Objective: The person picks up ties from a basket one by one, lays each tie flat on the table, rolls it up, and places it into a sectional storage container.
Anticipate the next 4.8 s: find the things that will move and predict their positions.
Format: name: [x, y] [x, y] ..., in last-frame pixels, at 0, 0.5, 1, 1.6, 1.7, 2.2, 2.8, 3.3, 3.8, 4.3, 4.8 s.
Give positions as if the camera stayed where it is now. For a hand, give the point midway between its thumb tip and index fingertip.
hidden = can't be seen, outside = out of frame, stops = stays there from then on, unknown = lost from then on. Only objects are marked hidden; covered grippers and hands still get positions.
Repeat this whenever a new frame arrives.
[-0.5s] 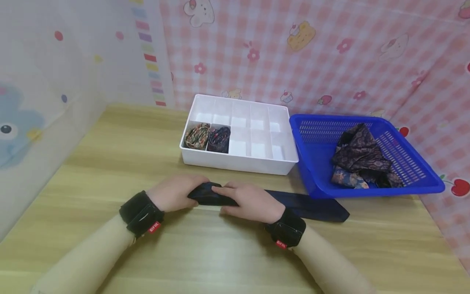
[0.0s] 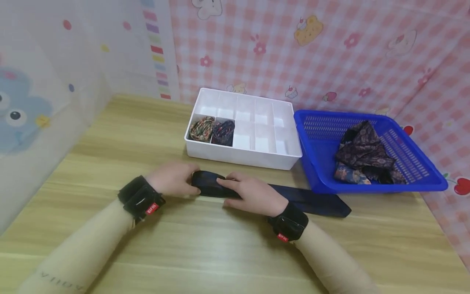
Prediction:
dark navy tie: [281, 194] [280, 193] [242, 187] [244, 189] [243, 189] [231, 184] [262, 191] [255, 191] [227, 190] [255, 191] [270, 198]
left hand: [200, 181] [209, 171] [234, 182] [228, 176] [221, 173] [212, 167] [251, 185] [242, 180] [212, 181] [248, 176] [271, 186]
right hand: [219, 189] [221, 190] [248, 183] [246, 193] [245, 194] [233, 191] [267, 185] [263, 186] [237, 183] [264, 184] [276, 189]

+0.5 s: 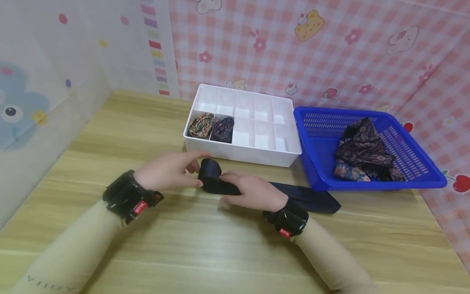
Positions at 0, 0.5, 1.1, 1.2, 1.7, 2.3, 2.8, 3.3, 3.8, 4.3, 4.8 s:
dark navy tie: [279, 190] [242, 184] [243, 187] [243, 186] [231, 181] [261, 189] [255, 188] [226, 187] [255, 188] [270, 195] [268, 200]
left hand: [208, 168] [234, 180] [227, 173] [220, 170] [211, 165] [251, 183] [241, 177] [211, 178] [248, 173] [270, 183] [269, 191]
right hand: [221, 187] [247, 181] [246, 190] [244, 191] [232, 189] [266, 183] [262, 183] [237, 180] [264, 181] [275, 186] [270, 189]

